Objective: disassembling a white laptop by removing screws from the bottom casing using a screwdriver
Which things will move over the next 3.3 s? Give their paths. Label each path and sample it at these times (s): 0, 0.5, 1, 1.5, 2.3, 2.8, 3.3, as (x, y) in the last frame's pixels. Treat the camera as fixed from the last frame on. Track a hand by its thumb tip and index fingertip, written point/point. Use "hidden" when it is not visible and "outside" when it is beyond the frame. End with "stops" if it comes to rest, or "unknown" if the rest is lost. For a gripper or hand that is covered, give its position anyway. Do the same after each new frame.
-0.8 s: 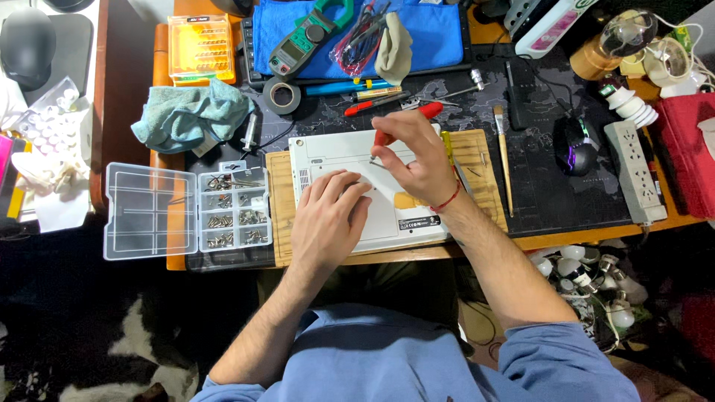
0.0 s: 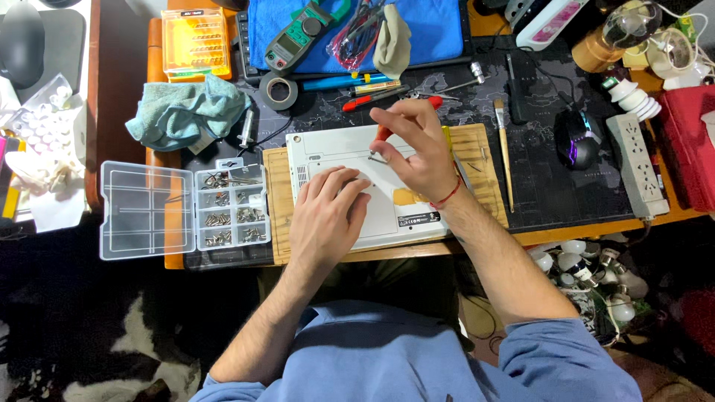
left hand: (366, 196)/(369, 185) (366, 196)/(369, 185) (365, 196)/(368, 184) (350, 187)/(349, 173) (351, 186)/(349, 183) stops
right hand: (377, 142)/(374, 113) (376, 144)/(376, 110) (387, 137)/(394, 100) (382, 150)/(397, 109) (378, 154)/(391, 115) (381, 153)/(393, 115) (382, 145)/(397, 110)

